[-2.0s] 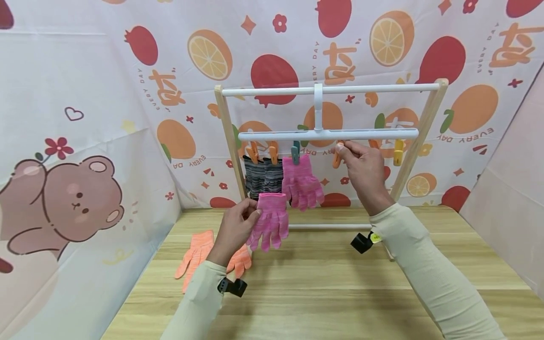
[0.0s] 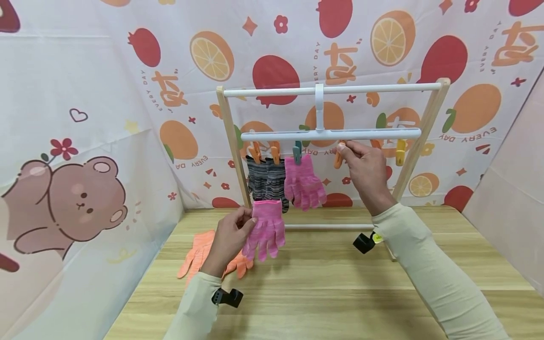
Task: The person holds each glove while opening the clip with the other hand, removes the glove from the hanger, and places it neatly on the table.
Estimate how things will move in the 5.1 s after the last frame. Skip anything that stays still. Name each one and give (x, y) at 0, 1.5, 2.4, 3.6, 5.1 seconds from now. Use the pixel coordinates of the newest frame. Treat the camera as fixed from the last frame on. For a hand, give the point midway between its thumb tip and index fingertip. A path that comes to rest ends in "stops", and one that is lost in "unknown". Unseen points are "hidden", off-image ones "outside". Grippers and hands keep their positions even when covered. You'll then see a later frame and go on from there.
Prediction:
pink knit glove: (267, 229) (263, 243) (259, 253) (255, 274) (260, 294)
left hand: (242, 219) (238, 233) (234, 242) (232, 259) (239, 274)

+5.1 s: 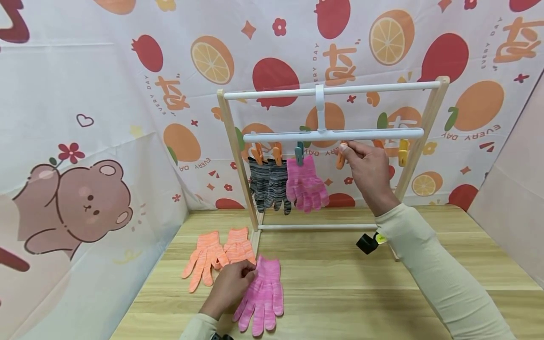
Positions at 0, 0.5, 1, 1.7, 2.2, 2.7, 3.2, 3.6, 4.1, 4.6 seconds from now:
left hand: (242, 274) (240, 267) (254, 222) (274, 178) (281, 172) (282, 174) (281, 174) (280, 174) (279, 174) (277, 178)
right hand: (326, 143) (327, 143) (324, 144) (323, 146) (322, 161) (309, 165) (291, 151) (283, 149) stops

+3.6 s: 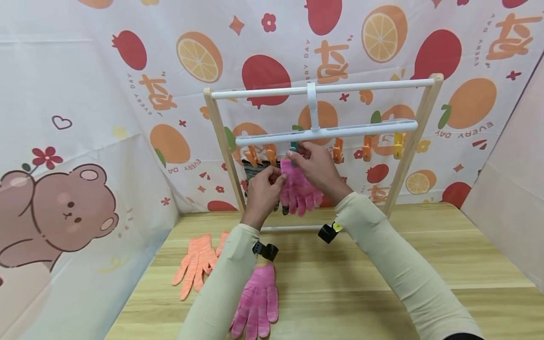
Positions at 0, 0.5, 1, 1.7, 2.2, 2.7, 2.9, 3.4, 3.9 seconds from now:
pink knit glove: (298, 187) (297, 190) (295, 194) (289, 200) (287, 204) (285, 206) (284, 208) (278, 211) (272, 212)
left hand: (272, 176) (270, 175) (269, 180) (264, 187) (263, 191) (260, 192) (259, 194) (254, 197) (247, 199)

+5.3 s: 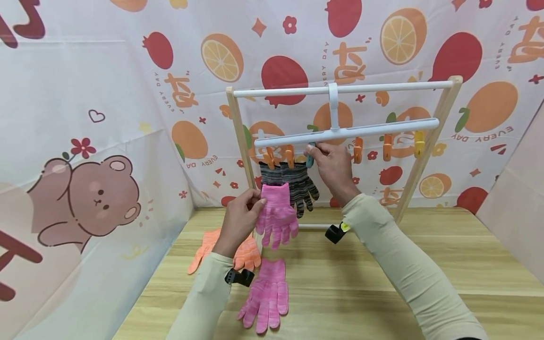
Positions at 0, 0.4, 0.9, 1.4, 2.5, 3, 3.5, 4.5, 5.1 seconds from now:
pink knit glove: (277, 214) (273, 216) (269, 216) (266, 219) (256, 227) (252, 231) (248, 237) (244, 259) (240, 272)
left hand: (251, 199) (247, 201) (243, 201) (241, 203) (231, 209) (227, 214) (223, 219) (220, 243) (216, 252)

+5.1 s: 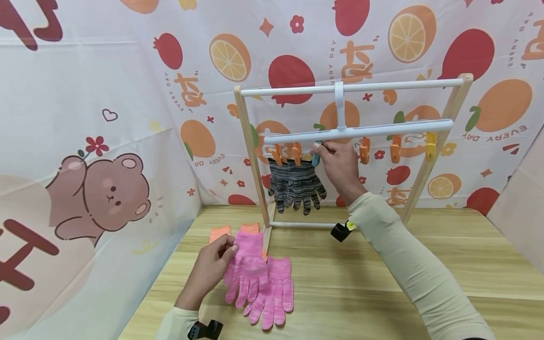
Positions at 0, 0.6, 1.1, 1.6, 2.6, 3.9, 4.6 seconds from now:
pink knit glove: (246, 268) (242, 274) (235, 280) (228, 281) (230, 292) (249, 300) (249, 300)
left hand: (223, 248) (217, 254) (212, 258) (204, 258) (209, 270) (205, 283) (258, 199)

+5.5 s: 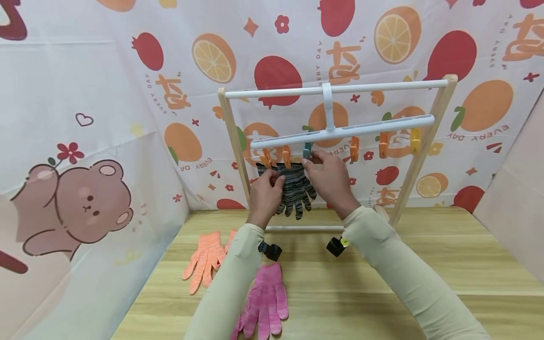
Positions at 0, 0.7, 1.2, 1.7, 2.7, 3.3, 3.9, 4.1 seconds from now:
black and grey striped glove: (294, 188) (291, 190) (291, 190) (293, 191) (291, 195) (289, 200) (288, 205) (287, 206)
left hand: (269, 176) (268, 178) (269, 179) (269, 180) (269, 182) (268, 187) (266, 193) (266, 196)
right hand: (291, 156) (275, 159) (273, 152) stops

